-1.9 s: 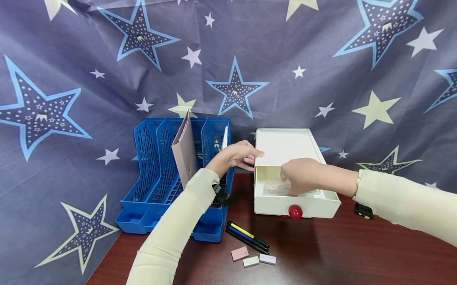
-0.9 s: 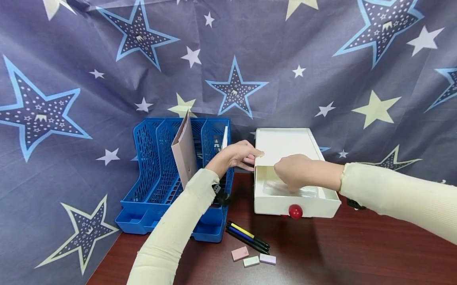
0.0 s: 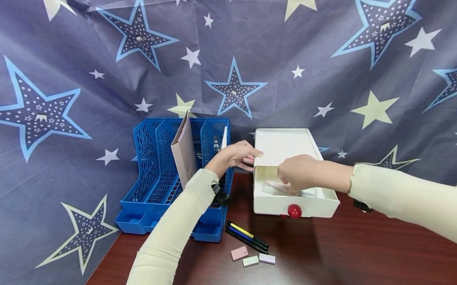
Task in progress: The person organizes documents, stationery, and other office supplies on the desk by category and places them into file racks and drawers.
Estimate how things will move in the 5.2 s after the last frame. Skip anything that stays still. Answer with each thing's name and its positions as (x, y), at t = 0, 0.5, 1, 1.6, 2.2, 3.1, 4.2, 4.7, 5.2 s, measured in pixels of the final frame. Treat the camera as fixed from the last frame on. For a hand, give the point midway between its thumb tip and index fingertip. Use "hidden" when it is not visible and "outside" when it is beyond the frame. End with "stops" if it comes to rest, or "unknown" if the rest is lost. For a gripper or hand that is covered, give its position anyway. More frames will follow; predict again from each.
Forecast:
white drawer with red knob: (295, 195) (295, 195) (295, 195) (294, 194) (294, 195) (294, 195) (294, 192) (293, 187) (292, 183)
right hand: (283, 187) (283, 184) (277, 188) (276, 216) (283, 217) (281, 215) (281, 209) (279, 201) (277, 197)

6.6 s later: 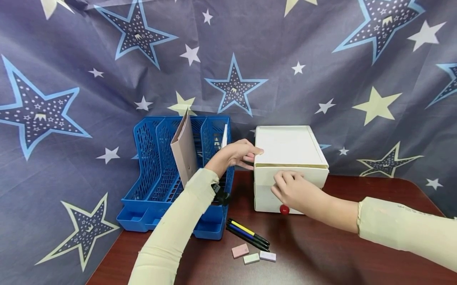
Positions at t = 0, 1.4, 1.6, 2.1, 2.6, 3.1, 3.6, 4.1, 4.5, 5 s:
right hand: (277, 184) (277, 182) (277, 181) (275, 179) (275, 178) (275, 178) (275, 179) (277, 182) (278, 194) (277, 194)

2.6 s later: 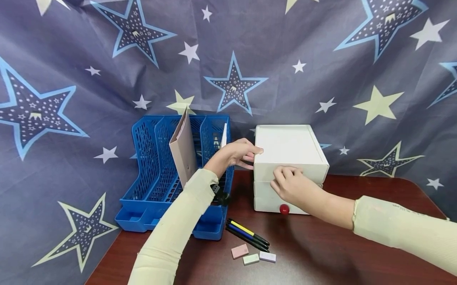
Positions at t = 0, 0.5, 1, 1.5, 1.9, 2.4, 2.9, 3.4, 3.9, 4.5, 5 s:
right hand: (275, 178) (275, 178) (276, 179) (277, 182) (278, 195) (278, 194) (273, 194) (274, 195) (273, 195) (275, 204) (275, 212)

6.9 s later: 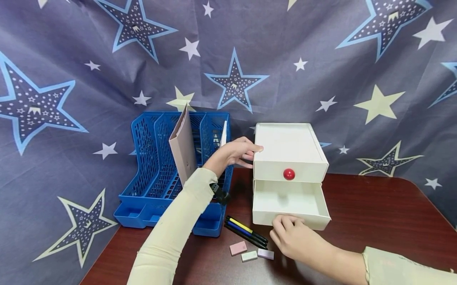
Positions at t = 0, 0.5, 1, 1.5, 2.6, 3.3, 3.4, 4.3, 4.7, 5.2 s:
right hand: (276, 230) (275, 230) (272, 232) (258, 251) (256, 252) (255, 252) (256, 253) (262, 258) (262, 262) (259, 264)

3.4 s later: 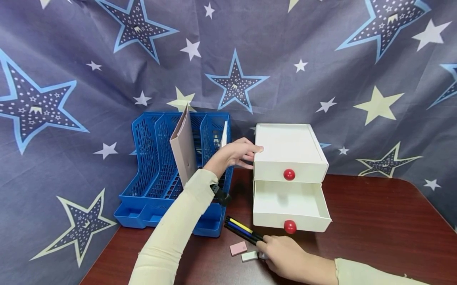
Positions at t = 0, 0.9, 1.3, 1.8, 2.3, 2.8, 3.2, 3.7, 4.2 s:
right hand: (257, 253) (262, 259) (262, 263) (260, 265) (260, 270) (263, 277) (266, 261) (269, 243) (272, 220)

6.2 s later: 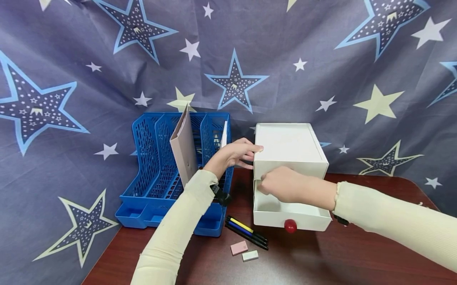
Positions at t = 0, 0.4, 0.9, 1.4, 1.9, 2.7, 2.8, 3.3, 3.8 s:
right hand: (265, 191) (264, 198) stops

